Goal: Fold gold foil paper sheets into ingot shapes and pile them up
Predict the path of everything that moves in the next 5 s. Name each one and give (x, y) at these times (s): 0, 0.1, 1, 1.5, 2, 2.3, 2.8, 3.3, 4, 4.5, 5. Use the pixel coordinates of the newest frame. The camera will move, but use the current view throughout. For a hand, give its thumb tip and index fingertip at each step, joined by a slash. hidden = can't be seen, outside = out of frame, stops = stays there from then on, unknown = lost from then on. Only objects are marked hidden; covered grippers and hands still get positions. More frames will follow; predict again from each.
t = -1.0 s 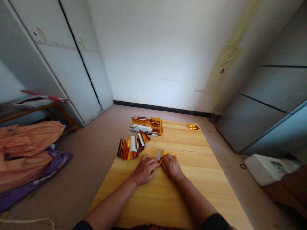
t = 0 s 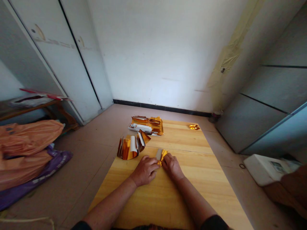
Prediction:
left hand: (154, 172)/(161, 167) (154, 172)/(161, 168) (155, 172)/(162, 168) (160, 167)/(161, 167) (157, 160)/(156, 163) (157, 164)/(158, 163) (160, 163)/(158, 163) (158, 162)/(159, 162) stops
right hand: (163, 160)/(163, 162) (163, 160)/(163, 163) (170, 161)/(166, 161) (166, 160)/(162, 159) (163, 166)/(164, 169) (163, 165)/(165, 168) (162, 165)/(163, 168) (165, 164)/(163, 162) (167, 163)/(164, 160) (164, 163)/(164, 166) (165, 162)/(166, 166)

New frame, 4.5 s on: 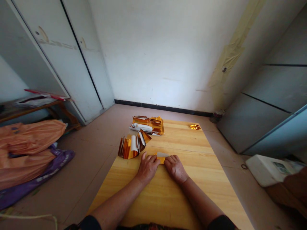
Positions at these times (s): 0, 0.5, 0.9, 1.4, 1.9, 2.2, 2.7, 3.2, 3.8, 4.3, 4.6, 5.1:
right hand: (164, 162)/(165, 166) (165, 162)/(166, 165) (165, 162)/(164, 162) (165, 160)/(166, 162) (164, 158)/(166, 159) (164, 159)/(166, 159) (163, 159)/(165, 158) (163, 159)/(166, 159) (165, 158)/(166, 158) (167, 157)/(165, 156) (166, 161)/(165, 163) (163, 164)/(162, 163)

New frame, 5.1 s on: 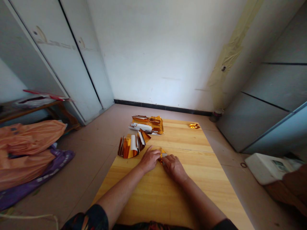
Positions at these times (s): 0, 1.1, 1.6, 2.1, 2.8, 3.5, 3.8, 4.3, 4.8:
left hand: (157, 158)/(161, 160) (160, 160)/(162, 160) (160, 164)/(163, 160) (158, 162)/(162, 159) (158, 162)/(162, 160) (160, 158)/(162, 159) (159, 160)/(161, 161) (156, 162)/(162, 163) (157, 162)/(162, 162)

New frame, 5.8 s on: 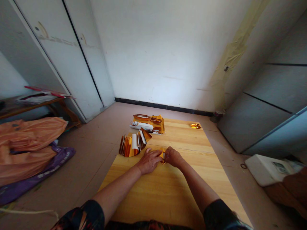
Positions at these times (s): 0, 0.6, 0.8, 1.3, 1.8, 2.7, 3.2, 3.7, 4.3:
right hand: (163, 157)/(165, 157) (166, 159)/(165, 159) (168, 161)/(166, 161) (167, 165)/(165, 166) (162, 164)/(164, 165) (165, 163)/(163, 162) (165, 163)/(165, 164) (167, 160)/(167, 161) (167, 160)/(167, 162)

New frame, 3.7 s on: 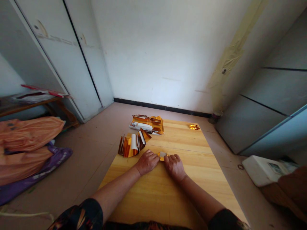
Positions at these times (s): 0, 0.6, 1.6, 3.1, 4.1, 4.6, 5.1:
left hand: (159, 159)/(158, 161) (155, 158)/(158, 159) (155, 154)/(160, 148) (156, 155)/(159, 156) (163, 158)/(163, 159) (164, 156)/(165, 157) (160, 158)/(162, 160)

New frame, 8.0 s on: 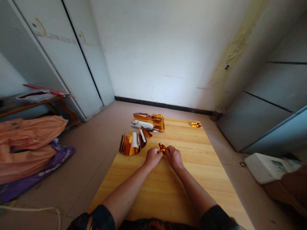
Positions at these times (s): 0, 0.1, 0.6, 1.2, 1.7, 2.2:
gold foil paper sheet: (162, 148) (162, 148) (163, 150) (166, 150) (168, 149) (171, 147)
left hand: (161, 152)/(160, 157) (161, 152)/(161, 157) (161, 151)/(161, 156) (163, 150)/(164, 154) (167, 149)/(168, 152) (170, 146)/(170, 150)
right hand: (167, 149)/(166, 153) (167, 149)/(166, 153) (169, 149)/(169, 153) (171, 149)/(171, 151) (175, 149)/(176, 149) (178, 148)/(178, 150)

